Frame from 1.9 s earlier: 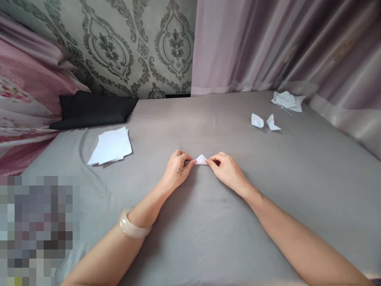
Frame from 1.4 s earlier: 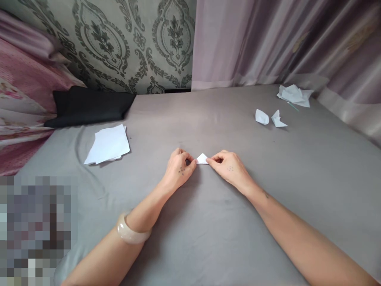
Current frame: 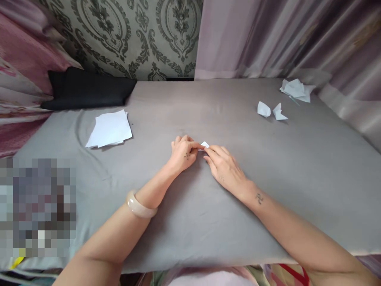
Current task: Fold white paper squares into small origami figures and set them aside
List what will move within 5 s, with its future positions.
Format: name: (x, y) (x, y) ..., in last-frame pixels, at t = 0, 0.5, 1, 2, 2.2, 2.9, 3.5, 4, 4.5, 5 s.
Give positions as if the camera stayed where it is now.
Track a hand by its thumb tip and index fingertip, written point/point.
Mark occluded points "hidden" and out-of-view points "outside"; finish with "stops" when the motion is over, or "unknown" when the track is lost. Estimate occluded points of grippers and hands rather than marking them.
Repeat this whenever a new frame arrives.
small folded white origami paper: (204, 146) (203, 146) (203, 146) (206, 146) (205, 148) (211, 150) (216, 151) (213, 145) stops
left hand: (196, 147)/(204, 149) (192, 146)/(199, 147) (197, 146)/(198, 147) (197, 146)/(197, 147) (199, 147)/(196, 148) (209, 154)/(208, 149) (212, 151)/(211, 151) (211, 150)/(210, 147) (207, 147)/(205, 144) (207, 150)/(209, 149)
right hand: (208, 157)/(201, 150) (203, 159)/(201, 147) (204, 155)/(203, 143) (206, 163)/(205, 149) (208, 158)/(206, 152) (214, 152)/(209, 151) (218, 150)/(216, 154) (222, 150)/(220, 150) (221, 154)/(212, 151) (216, 152)/(215, 152)

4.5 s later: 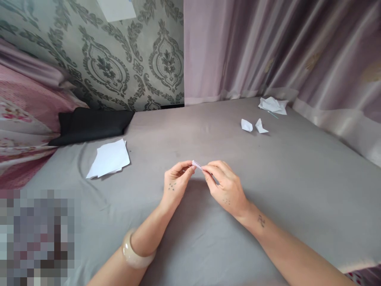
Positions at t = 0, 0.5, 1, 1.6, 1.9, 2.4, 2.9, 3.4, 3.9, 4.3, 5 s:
small folded white origami paper: (197, 165) (200, 165) (205, 171) (202, 179) (201, 180) (202, 179) (202, 182) (201, 168) (200, 169) (200, 168) (197, 172)
left hand: (196, 167)/(195, 164) (196, 169)/(199, 168) (197, 164)/(205, 166) (200, 176)/(204, 180) (201, 176)/(204, 183) (200, 175)/(198, 184) (203, 181)/(200, 182) (200, 174)/(195, 168) (199, 173)/(201, 171) (200, 171)/(202, 169) (197, 165)/(197, 169)
right hand: (208, 172)/(200, 170) (205, 170)/(204, 170) (207, 170)/(203, 172) (205, 179)/(202, 182) (204, 179)/(201, 180) (205, 181)/(203, 184) (203, 181)/(206, 183) (204, 172)/(206, 172) (202, 172)/(201, 166) (203, 171)/(198, 169) (199, 170)/(195, 178)

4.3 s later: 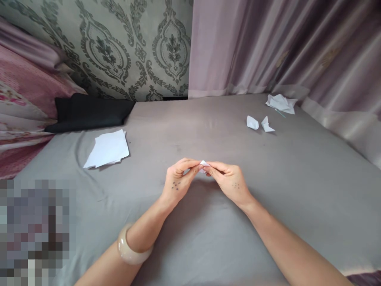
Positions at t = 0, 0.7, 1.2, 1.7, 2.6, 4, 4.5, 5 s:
small folded white origami paper: (203, 164) (199, 168) (201, 165) (206, 161) (198, 170) (204, 173) (211, 165) (211, 168)
left hand: (203, 168)/(205, 166) (200, 161)/(199, 165) (197, 155)/(199, 165) (202, 164)/(201, 165) (200, 166)/(192, 173) (205, 169)/(199, 179) (206, 169)/(208, 168) (212, 169)/(213, 168)
right hand: (205, 167)/(200, 165) (202, 167)/(196, 175) (199, 168)/(200, 179) (202, 167)/(198, 171) (194, 164)/(196, 168) (202, 166)/(202, 171) (211, 165)/(211, 165) (217, 162)/(215, 165)

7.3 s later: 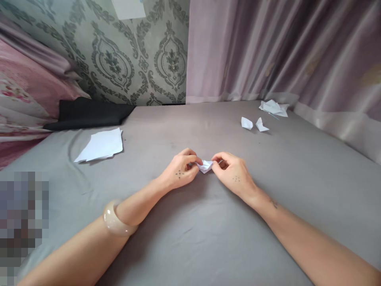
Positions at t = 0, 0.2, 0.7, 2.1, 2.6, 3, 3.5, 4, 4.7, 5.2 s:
small folded white origami paper: (205, 166) (204, 167) (204, 164) (203, 157) (203, 159) (205, 157) (201, 159) stops
left hand: (194, 167)/(204, 167) (196, 170)/(204, 167) (199, 165)/(203, 168) (198, 152)/(198, 149) (199, 150)/(198, 150) (201, 150)/(201, 156) (198, 153)/(196, 159) (202, 152)/(199, 160) (199, 150)/(196, 157) (200, 149)/(194, 158)
right hand: (215, 163)/(212, 162) (215, 164)/(205, 159) (210, 169)/(210, 169) (208, 163)/(208, 165) (204, 161)/(205, 158) (205, 160)/(201, 161) (201, 165)/(200, 165) (204, 160)/(200, 163) (204, 162)/(196, 169) (201, 166)/(197, 171)

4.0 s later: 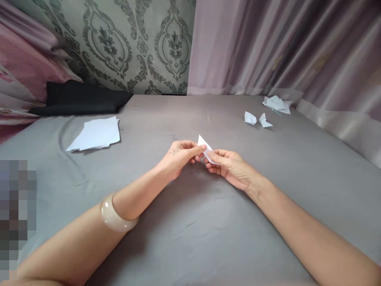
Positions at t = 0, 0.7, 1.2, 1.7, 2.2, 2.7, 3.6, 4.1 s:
small folded white origami paper: (207, 151) (205, 150) (205, 150) (206, 150) (207, 149) (208, 149) (208, 153) (210, 158)
left hand: (207, 146)/(203, 154) (203, 144)/(199, 151) (204, 143)/(198, 152) (204, 142)/(199, 151) (205, 143)/(202, 154) (212, 149)/(206, 156) (208, 146)/(206, 146) (212, 152)/(212, 148)
right hand: (208, 154)/(204, 157) (208, 156)/(199, 163) (205, 160)/(200, 165) (210, 159)/(203, 161) (208, 161)/(208, 165) (208, 161)/(207, 168) (211, 161)/(216, 176) (208, 158)/(212, 174)

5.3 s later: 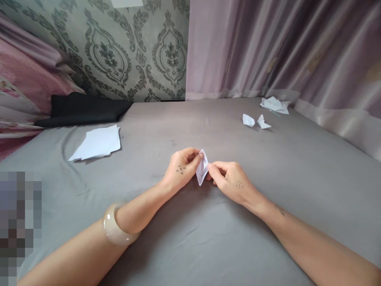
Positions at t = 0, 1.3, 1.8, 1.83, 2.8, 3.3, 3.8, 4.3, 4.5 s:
small folded white origami paper: (202, 167) (206, 164) (204, 164) (204, 164) (201, 160) (198, 154) (201, 158) (203, 160) (202, 160)
left hand: (205, 155)/(205, 159) (203, 157)/(202, 164) (201, 160)/(198, 165) (201, 160)/(198, 166) (199, 159)/(196, 162) (194, 156)/(194, 150) (197, 158)/(201, 154) (202, 159)/(206, 157) (199, 160)/(204, 159)
right hand: (208, 167)/(210, 182) (209, 154)/(204, 158) (206, 156)/(203, 158) (206, 156)/(203, 158) (209, 176)/(200, 171) (212, 168)/(205, 170) (216, 164)/(209, 165) (212, 164)/(208, 164) (212, 164)/(206, 166)

